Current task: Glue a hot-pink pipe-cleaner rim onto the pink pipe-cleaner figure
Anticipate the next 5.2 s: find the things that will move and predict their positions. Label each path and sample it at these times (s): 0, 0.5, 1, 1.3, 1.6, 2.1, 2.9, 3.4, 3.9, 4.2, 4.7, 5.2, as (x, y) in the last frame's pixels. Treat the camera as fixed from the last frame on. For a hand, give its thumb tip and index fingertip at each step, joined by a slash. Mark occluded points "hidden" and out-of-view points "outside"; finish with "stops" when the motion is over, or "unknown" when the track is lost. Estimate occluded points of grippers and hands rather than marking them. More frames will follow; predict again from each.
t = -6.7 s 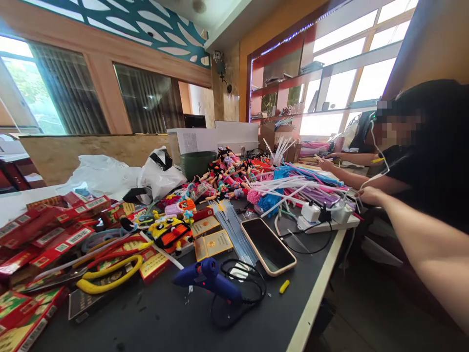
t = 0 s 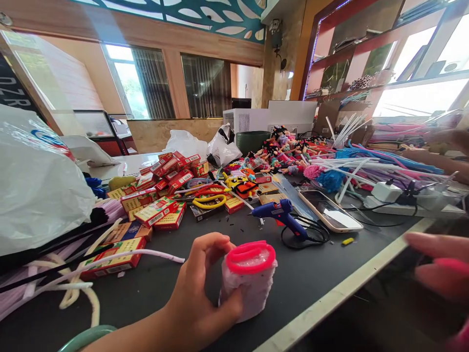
pale pink pipe-cleaner figure: (248, 284) (243, 276) (238, 270) (241, 272) (247, 269) (246, 269) (249, 272) (250, 273) (251, 273) (254, 273) stops
hot-pink pipe cleaner: (251, 256) (259, 267) (253, 267) (254, 269) (257, 266) (260, 266) (262, 269) (263, 270) (263, 270) (264, 271) (279, 266) (272, 268)
left hand: (233, 287)/(231, 248) (234, 290)/(235, 255) (229, 285)/(233, 255) (233, 287)/(244, 265) (234, 283)/(249, 269) (238, 293)/(257, 284) (242, 302)/(259, 293) (240, 302)/(258, 293) (238, 300)/(257, 290) (235, 296)/(255, 287) (231, 288)/(251, 288) (229, 287)/(248, 284)

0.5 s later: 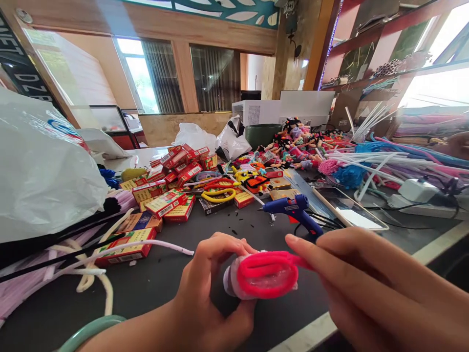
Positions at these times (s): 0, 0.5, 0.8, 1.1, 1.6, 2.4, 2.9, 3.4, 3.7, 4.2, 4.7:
pale pink pipe-cleaner figure: (256, 276) (251, 268) (254, 271) (261, 268) (259, 267) (263, 271) (263, 272) (265, 272) (269, 273) stops
hot-pink pipe cleaner: (277, 268) (267, 266) (269, 269) (272, 266) (275, 265) (278, 269) (278, 270) (279, 270) (280, 271) (297, 267) (289, 268)
left hand: (245, 289)/(249, 253) (240, 283)/(246, 252) (244, 285)/(259, 265) (246, 282)/(264, 269) (251, 293)/(271, 285) (255, 303)/(274, 295) (253, 302)/(272, 294) (250, 300)/(271, 291) (247, 296)/(268, 287) (242, 287)/(265, 289) (240, 285)/(262, 284)

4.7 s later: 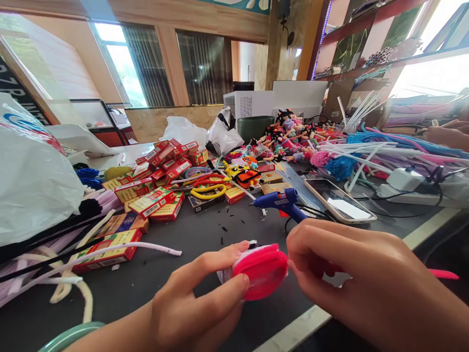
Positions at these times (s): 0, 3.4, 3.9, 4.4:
pale pink pipe-cleaner figure: (255, 272) hidden (248, 256) (246, 258)
hot-pink pipe cleaner: (275, 270) hidden (287, 237) (278, 254)

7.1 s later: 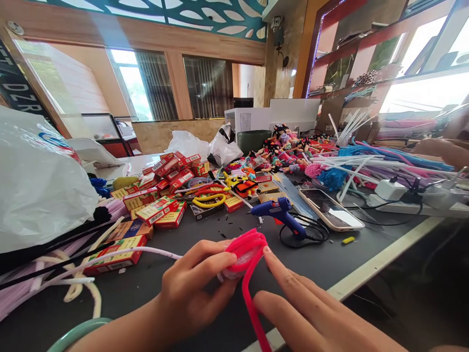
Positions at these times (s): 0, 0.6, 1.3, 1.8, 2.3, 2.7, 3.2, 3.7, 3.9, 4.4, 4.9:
pale pink pipe-cleaner figure: (241, 257) (243, 257) (242, 258) (243, 257) (243, 257) (246, 258) (247, 259) (249, 259) (250, 260) stops
hot-pink pipe cleaner: (253, 264) (261, 265) (267, 265) (267, 264) (259, 266) (261, 267) (251, 273) (247, 273) (246, 274) (245, 275) (239, 277)
left hand: (234, 266)/(239, 263) (235, 266)/(240, 264) (232, 266)/(239, 265) (233, 263)/(241, 263) (234, 265)/(241, 263) (238, 266)/(244, 267) (239, 272)/(245, 272) (238, 273)/(244, 272) (235, 275)/(243, 276) (235, 274)/(245, 275) (239, 298)/(247, 273)
right hand: (288, 314)/(259, 306) (294, 257)/(292, 277) (276, 235)/(296, 238) (261, 263)/(273, 249) (252, 272)/(270, 253) (259, 291)/(251, 233) (253, 285)/(253, 246) (248, 275)/(253, 247) (247, 275)/(254, 249) (247, 277)/(253, 249) (246, 272)/(252, 249)

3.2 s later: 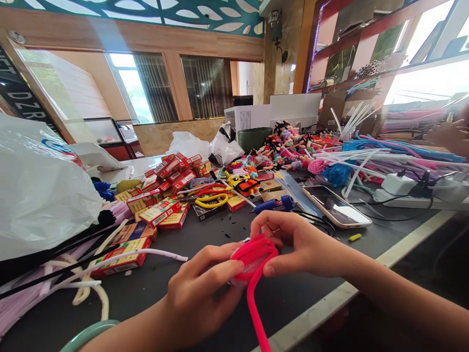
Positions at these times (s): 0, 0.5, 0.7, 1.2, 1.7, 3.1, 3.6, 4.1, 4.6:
hot-pink pipe cleaner: (256, 275) (252, 274) (251, 275) (250, 276) (244, 278) (234, 272) (235, 265) (230, 263) (227, 260)
left hand: (244, 273)/(250, 274) (243, 274)/(249, 274) (240, 276)/(248, 277) (240, 276)/(250, 277) (245, 301)/(252, 275) (226, 269)/(245, 270) (224, 265)/(244, 262) (226, 261)/(242, 269) (233, 254)/(240, 262)
right hand: (259, 286)/(258, 247) (253, 277)/(257, 247) (252, 277)/(259, 250) (252, 279)/(258, 250) (251, 274)/(256, 250) (262, 258)/(258, 247) (258, 250)/(257, 244) (259, 250)/(258, 243) (258, 245)/(256, 239)

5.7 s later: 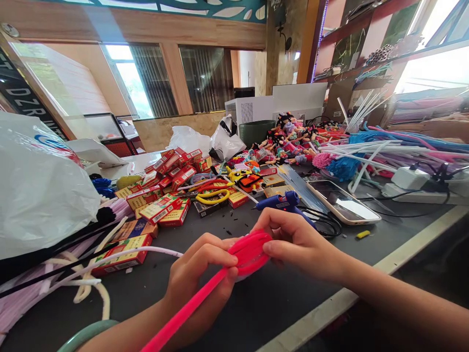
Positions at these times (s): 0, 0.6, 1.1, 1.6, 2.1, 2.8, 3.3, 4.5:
pale pink pipe-cleaner figure: (248, 256) (248, 259) (247, 264) (249, 262) (246, 258) (241, 264) hidden (241, 263)
hot-pink pipe cleaner: (231, 267) (230, 272) (223, 276) (221, 271) (221, 265) (212, 258) (169, 270) (266, 247)
left hand: (229, 261)/(240, 268) (225, 270)/(239, 276) (225, 271)/(239, 261) (225, 267)/(243, 267) (226, 262)/(242, 264) (223, 252)/(229, 261) (222, 259)/(220, 275) (231, 257)/(237, 255)
right hand: (258, 251)/(260, 246) (258, 253)/(259, 250) (260, 258)/(258, 255) (258, 254)/(258, 252) (252, 247)/(258, 246) (245, 237)/(241, 224) (194, 261)/(188, 278) (254, 253)/(252, 267)

